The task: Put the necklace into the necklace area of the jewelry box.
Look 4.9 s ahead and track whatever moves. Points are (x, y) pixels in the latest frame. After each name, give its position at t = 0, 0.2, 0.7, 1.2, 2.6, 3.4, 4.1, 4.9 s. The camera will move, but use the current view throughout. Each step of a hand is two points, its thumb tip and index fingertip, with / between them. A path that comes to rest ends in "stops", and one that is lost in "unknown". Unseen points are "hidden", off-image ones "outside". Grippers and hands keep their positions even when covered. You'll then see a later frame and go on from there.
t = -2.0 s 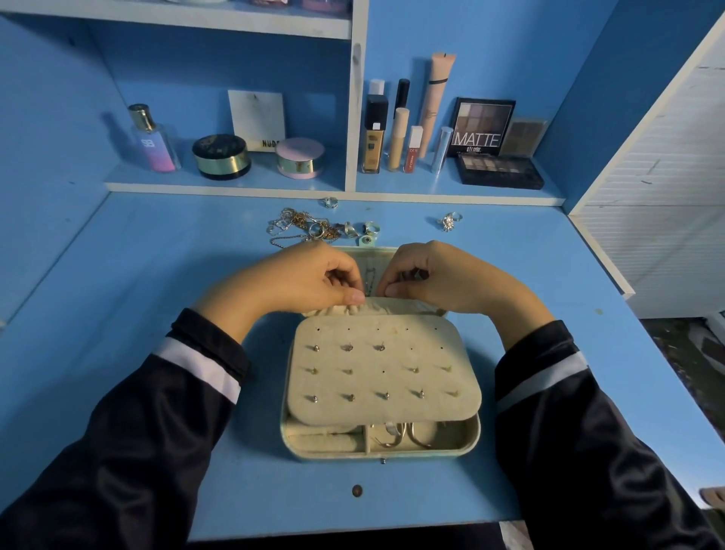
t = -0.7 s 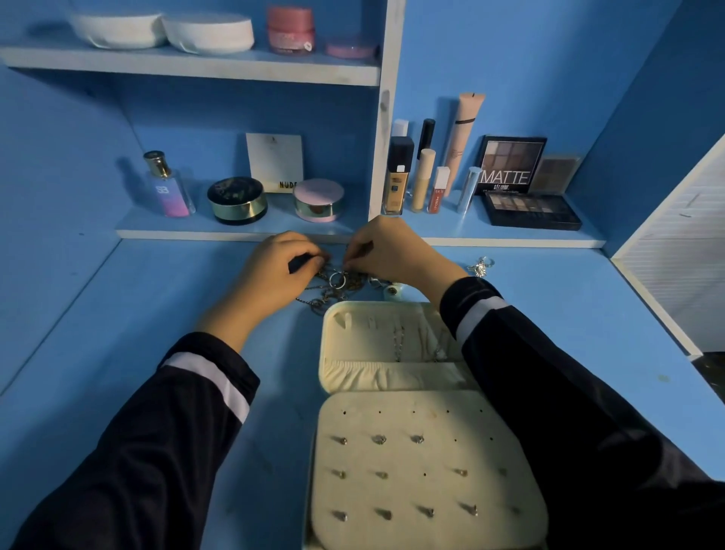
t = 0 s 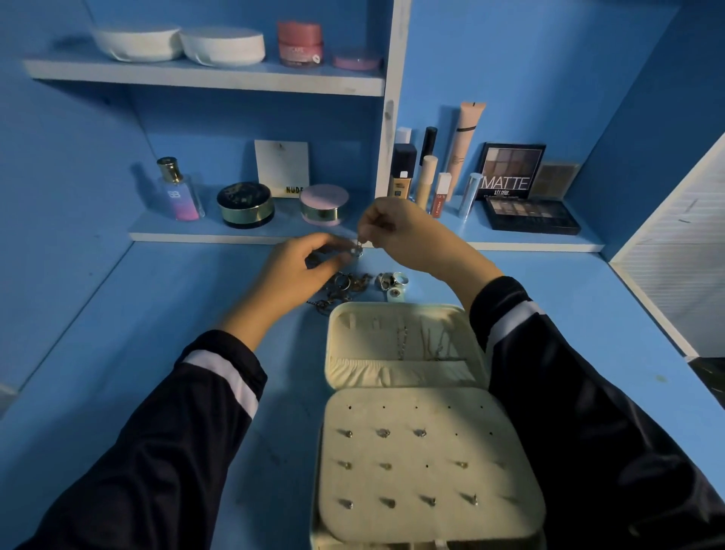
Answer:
thin necklace with gold pendant: (356, 268) (362, 262) (371, 251) (380, 249) (398, 373) (399, 358) (392, 358) (391, 359)
left hand: (348, 254)/(356, 244) (351, 253)/(358, 249) (362, 249)/(367, 244) (337, 247)/(343, 243) (367, 302)/(376, 295) (372, 288)/(376, 279) (362, 310)/(369, 304) (360, 311)/(368, 305)
right hand: (365, 227)/(362, 232) (370, 220)/(368, 225) (382, 206)/(381, 212) (425, 188)/(423, 195) (439, 357)/(437, 357) (398, 303)/(397, 296) (402, 309)/(394, 305) (400, 312)/(391, 314)

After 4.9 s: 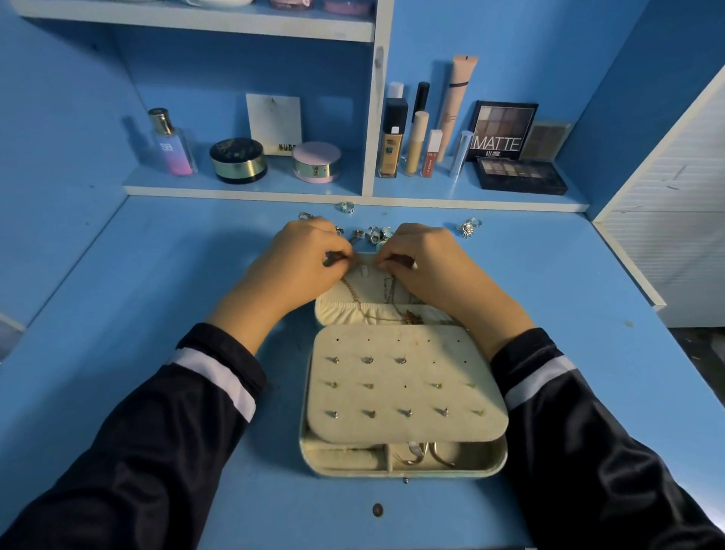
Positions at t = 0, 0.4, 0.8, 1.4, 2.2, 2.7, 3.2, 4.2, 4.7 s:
thin necklace with gold pendant: (378, 306) (377, 306) (378, 306) (377, 307) (380, 307) (385, 309) (389, 309) (383, 266) (379, 275)
left hand: (350, 260)/(358, 255) (353, 262)/(357, 257) (356, 264)/(359, 259) (352, 264)/(359, 258) (356, 275)/(360, 275) (360, 285)/(373, 275) (367, 294)/(376, 285) (389, 277)/(393, 264) (360, 270)/(365, 265)
right hand: (388, 262)/(379, 264) (389, 264)/(376, 266) (389, 264)/(376, 266) (391, 262)/(375, 265) (391, 271)/(374, 273) (396, 285)/(383, 282) (411, 311)/(401, 302) (393, 247)/(397, 240) (405, 244)/(399, 239)

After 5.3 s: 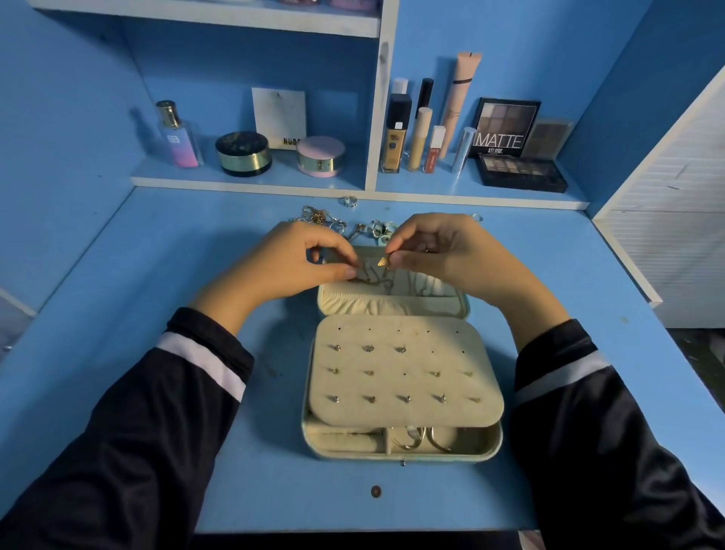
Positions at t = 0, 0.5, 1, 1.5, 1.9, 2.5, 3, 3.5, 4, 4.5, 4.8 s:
thin necklace with gold pendant: (376, 272) (375, 278) (379, 280) (373, 284) (377, 286) (373, 286) (371, 285) stops
left hand: (357, 272)/(363, 264) (361, 282)/(365, 281) (368, 285)/(379, 279) (365, 276)/(368, 268) (367, 284)/(374, 275) (366, 285)/(369, 281) (364, 285)/(366, 280) (365, 288)/(370, 282) (359, 299)/(363, 290) (359, 297)/(362, 291) (361, 296)/(367, 286)
right hand: (392, 261)/(389, 253) (384, 260)/(381, 256) (390, 265)/(385, 261) (378, 280)/(371, 277) (396, 283)/(391, 279) (386, 286)/(377, 286) (377, 288)/(376, 284) (377, 290)/(374, 286) (382, 290)/(377, 290) (387, 289)/(374, 292) (391, 280)/(381, 284)

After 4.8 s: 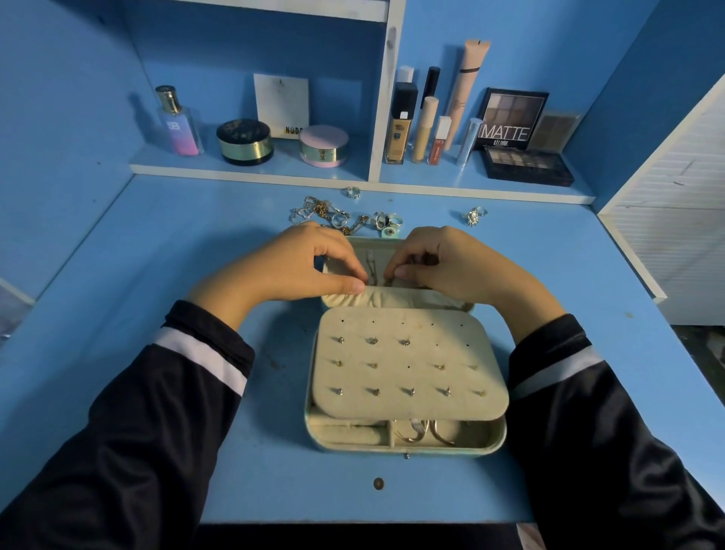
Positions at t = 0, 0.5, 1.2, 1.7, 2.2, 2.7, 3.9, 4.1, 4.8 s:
silver chain necklace: hidden hidden hidden (353, 229) (354, 227) (354, 218) (351, 189) (352, 190) (365, 255)
left hand: (365, 288)/(371, 279) (367, 289)/(371, 283) (338, 230)/(348, 223) (330, 218)/(332, 202) (328, 218)/(335, 203) (329, 203)/(337, 192) (334, 188)/(334, 180) (323, 189)/(325, 181) (336, 236)/(341, 230)
right hand: (395, 273)/(385, 276) (382, 276)/(371, 274) (393, 243)/(383, 239) (364, 207)/(362, 207) (366, 218)/(358, 215) (364, 198)/(361, 197) (366, 152)/(365, 150) (371, 159)/(371, 158) (392, 253)/(393, 251)

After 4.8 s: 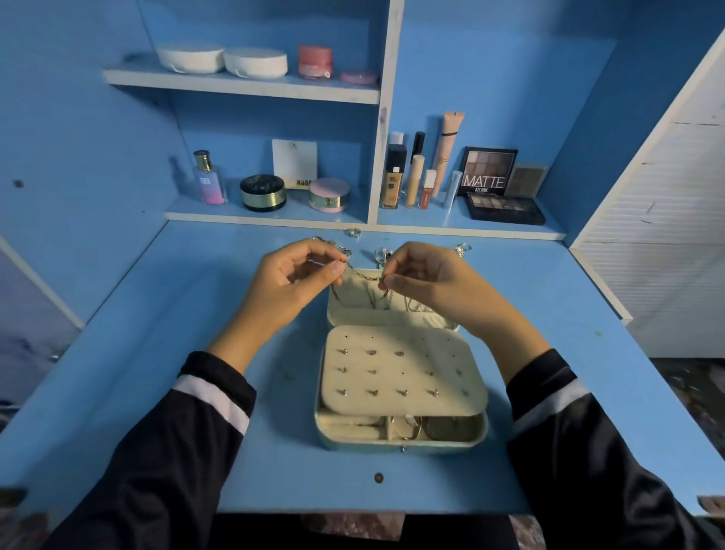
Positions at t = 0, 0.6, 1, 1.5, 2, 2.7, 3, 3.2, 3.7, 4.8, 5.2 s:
silver chain necklace: (365, 281) (360, 313) (358, 311) (356, 309) (353, 307) stops
left hand: (340, 267)/(344, 261) (350, 285)/(356, 278) (346, 276)/(350, 271) (339, 280)/(346, 275) (336, 274)/(340, 274) (343, 278)/(344, 280) (340, 274)/(339, 280) (341, 275)/(340, 278) (341, 276)/(341, 276) (342, 294)/(349, 268) (343, 289)/(351, 278)
right hand: (387, 280)/(388, 278) (358, 299)/(363, 290) (359, 293)/(360, 286) (368, 283)/(361, 281) (366, 278)/(361, 275) (370, 273)/(363, 271) (370, 274)/(363, 272) (372, 277)/(363, 274) (370, 273)/(357, 275) (365, 288)/(356, 286) (366, 315)/(364, 307)

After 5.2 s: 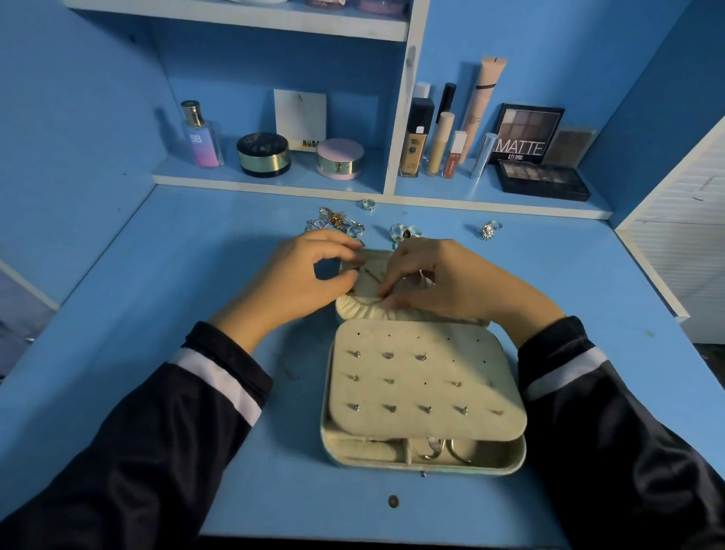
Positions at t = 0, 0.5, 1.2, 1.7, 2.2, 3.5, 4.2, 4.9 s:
silver chain necklace: (367, 288) (370, 280) (380, 261) (372, 283) (361, 289) stops
left hand: (355, 272)/(363, 260) (356, 262)/(372, 255) (376, 274)/(385, 267) (359, 279)/(366, 276) (342, 275)/(359, 284) (361, 304)/(367, 297) (356, 303)/(366, 292) (359, 305)/(366, 291)
right hand: (381, 304)/(379, 295) (386, 270)/(386, 271) (394, 245)/(394, 239) (391, 280)/(386, 279) (375, 288)/(366, 286) (379, 292)/(372, 293) stops

